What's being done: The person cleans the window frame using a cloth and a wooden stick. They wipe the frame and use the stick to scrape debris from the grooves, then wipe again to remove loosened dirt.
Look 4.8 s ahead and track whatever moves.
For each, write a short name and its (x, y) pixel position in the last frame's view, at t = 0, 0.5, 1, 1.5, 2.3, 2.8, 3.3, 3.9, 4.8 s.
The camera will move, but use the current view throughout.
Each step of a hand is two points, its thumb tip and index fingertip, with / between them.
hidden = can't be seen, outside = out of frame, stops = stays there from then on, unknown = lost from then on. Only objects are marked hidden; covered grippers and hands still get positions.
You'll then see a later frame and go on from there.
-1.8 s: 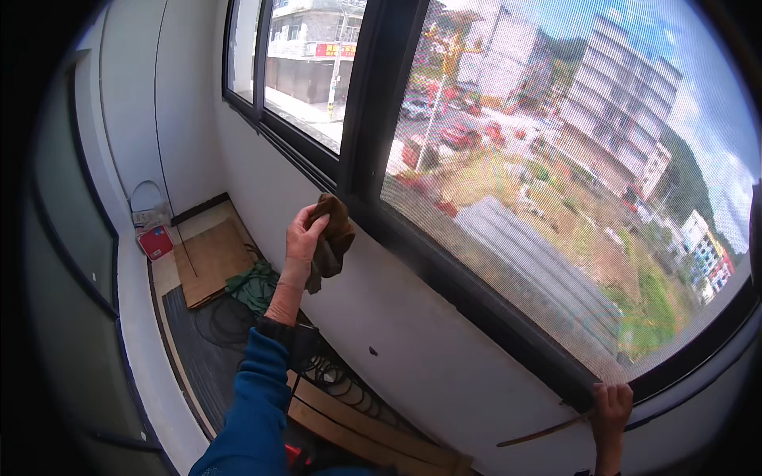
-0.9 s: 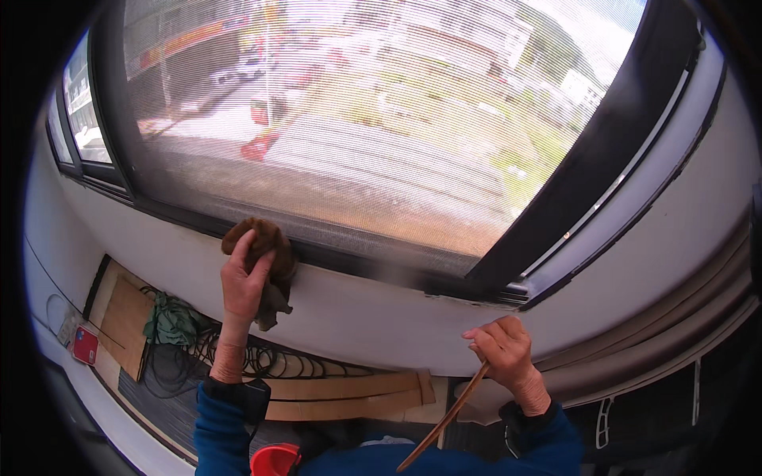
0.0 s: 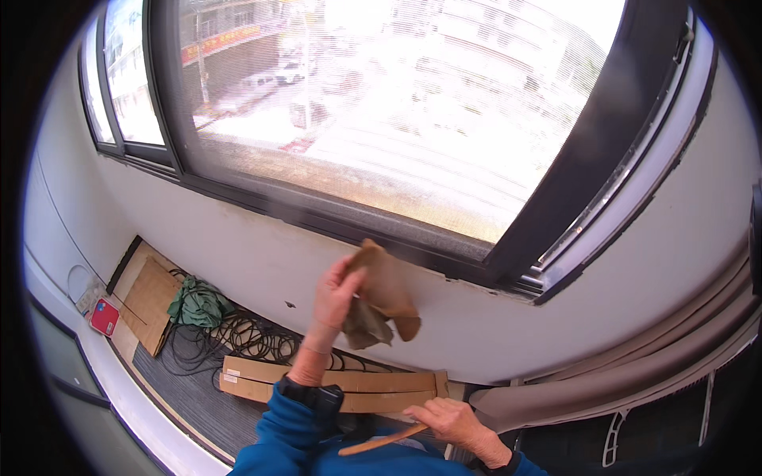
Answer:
brown cloth: (381, 289) (284, 241) (303, 246) (475, 272) (268, 285) (217, 429) (167, 420) (132, 395) (92, 161)
flat wooden stick: (387, 439) (416, 397) (442, 390) (443, 380) (446, 366) (427, 337) (230, 242) (232, 199) (157, 173)
left hand: (362, 269)/(363, 256) (278, 228)/(264, 216) (325, 244)/(316, 229) (498, 267)/(493, 244) (286, 289)/(284, 282) (205, 430)/(206, 429) (150, 422)/(155, 421) (119, 400)/(125, 400) (89, 169)/(89, 162)
right hand: (425, 417)/(410, 411) (445, 389)/(437, 383) (469, 390)/(459, 378) (444, 388)/(437, 381) (462, 374)/(451, 367) (439, 351)/(436, 341) (246, 241)/(240, 234) (235, 215)/(239, 212) (156, 183)/(159, 182)

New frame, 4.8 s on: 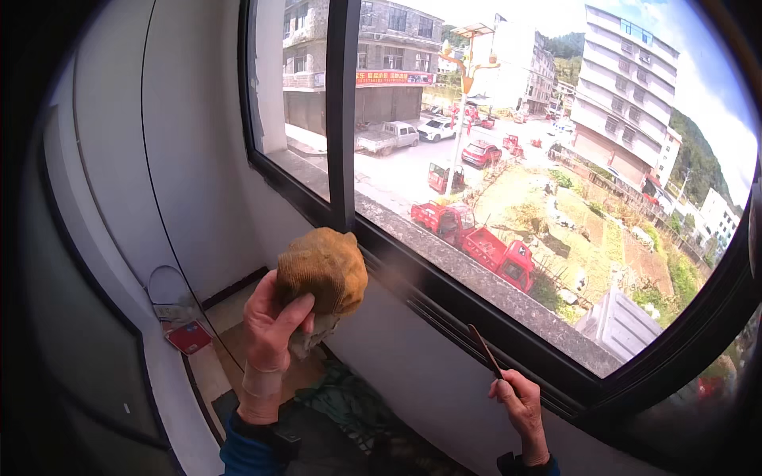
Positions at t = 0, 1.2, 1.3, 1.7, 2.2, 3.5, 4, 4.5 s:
brown cloth: (321, 271) (402, 263) (420, 271) (532, 353) (543, 361) (497, 330) (412, 341) (339, 328)
flat wooden stick: (488, 356) (541, 409) (536, 412) (542, 471) (546, 439) (548, 409) (584, 400) (432, 322)
left hand: (309, 291)/(305, 265) (398, 286)/(407, 269) (422, 297)/(433, 284) (570, 393)/(577, 384) (565, 400)/(574, 395) (468, 353)/(493, 341) (371, 329)/(383, 333) (333, 324)/(339, 330)
right hand: (498, 384)/(492, 376) (524, 433)/(507, 432) (518, 437)/(501, 435) outside/(519, 466) (544, 444)/(542, 425) (556, 412)/(554, 394) (598, 397)/(594, 384) (424, 334)/(411, 331)

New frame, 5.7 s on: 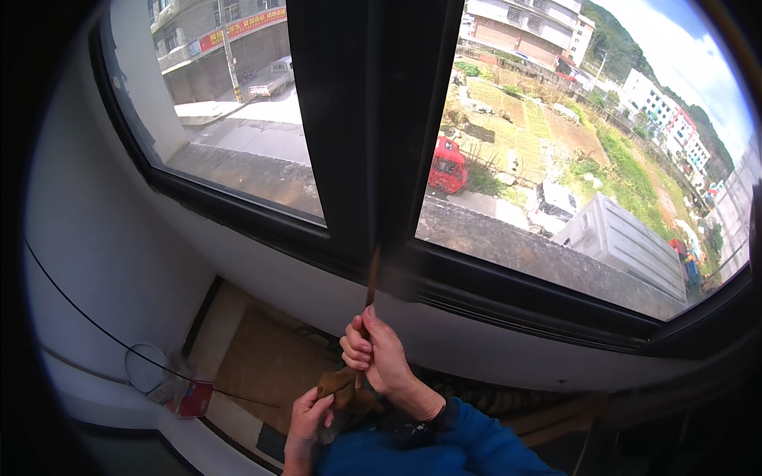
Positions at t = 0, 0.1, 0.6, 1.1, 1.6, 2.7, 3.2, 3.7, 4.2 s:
brown cloth: (345, 393) (340, 392) (343, 367) (356, 360) (556, 354) (492, 303) (459, 342) (412, 348) (406, 300)
flat wooden stick: (368, 309) (392, 312) (406, 316) (431, 335) (641, 342) (505, 308) (503, 311) (480, 285) (407, 271)
left hand: (331, 395)/(336, 388) (327, 395)/(332, 388) (328, 373)/(335, 363) (340, 362)/(353, 346) (417, 342)/(434, 305) (351, 307)/(358, 276) (429, 339)/(439, 309) (392, 347)/(409, 326) (379, 322)/(383, 315)
right hand: (374, 305)/(355, 325) (394, 308)/(379, 329) (415, 311)/(406, 335) (425, 354)/(418, 342) (598, 351)/(587, 336) (521, 315)/(525, 306) (479, 348)/(471, 340) (469, 314)/(463, 307) (430, 273)/(426, 258)

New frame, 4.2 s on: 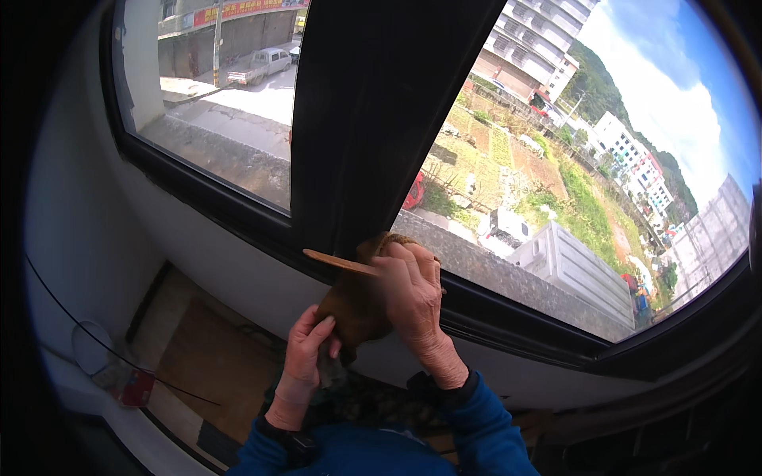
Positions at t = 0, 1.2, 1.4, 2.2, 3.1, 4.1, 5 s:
brown cloth: (360, 297) (373, 305) (366, 306) (372, 305) (298, 375) (291, 388) (278, 383)
flat wooden stick: (363, 269) (377, 293) (363, 289) (384, 309) (346, 307) (310, 292) (391, 324)
black-framed sliding glass window: (583, 190) (583, 190) (583, 190) (583, 190) (578, 210) (583, 206) (600, 241)
left hand: (330, 318)/(335, 311) (338, 309)/(334, 277) (338, 308)/(329, 272) (336, 311)/(316, 272) (279, 360)/(278, 347) (257, 378)/(256, 370) (246, 374)/(247, 369)
right hand: (385, 274)/(383, 259) (389, 289)/(393, 282) (372, 277)/(374, 265) (397, 328)/(372, 329) (349, 285)/(331, 284) (327, 250)/(320, 270) (398, 294)/(383, 295)

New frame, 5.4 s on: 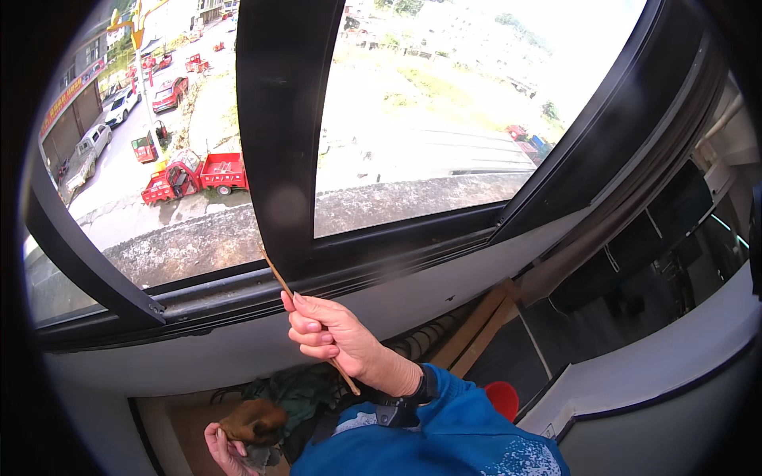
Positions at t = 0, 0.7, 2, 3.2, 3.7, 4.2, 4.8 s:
brown cloth: (254, 421) (281, 389) (418, 345) (427, 345) stops
flat wooden stick: (307, 321) (487, 258) (453, 276) (515, 201) (492, 200) (502, 198) (494, 202)
black-framed sliding glass window: (441, 125) (565, 128) (504, 87) stops
left hand: (214, 427)/(213, 420) (247, 389)/(246, 385) (425, 344)/(430, 336) (450, 331)/(451, 347) (453, 329)/(453, 345) stops
right hand: (300, 294)/(286, 304) (491, 235)/(481, 236) (451, 270)/(432, 271) (510, 200)/(512, 188) (483, 193)/(483, 188) (497, 188)/(498, 184) (486, 186)/(490, 192)

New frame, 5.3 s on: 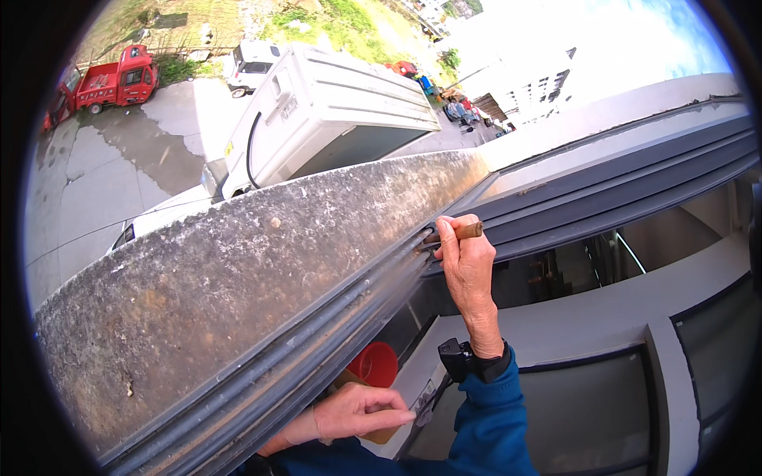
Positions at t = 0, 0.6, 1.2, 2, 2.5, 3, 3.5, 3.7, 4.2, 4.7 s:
flat wooden stick: (450, 238) (453, 244) (456, 243) (482, 247) (476, 261) (446, 306) (476, 227) (479, 219) (478, 233) (477, 240)
right hand: (441, 224)/(444, 224) (441, 232)/(445, 234) (449, 227)/(447, 235) (479, 231)/(476, 238) (473, 249)/(468, 253) (429, 310)/(434, 303) (472, 215)/(467, 205) (477, 206)/(481, 189) (477, 226)/(475, 212) (478, 232)/(475, 220)

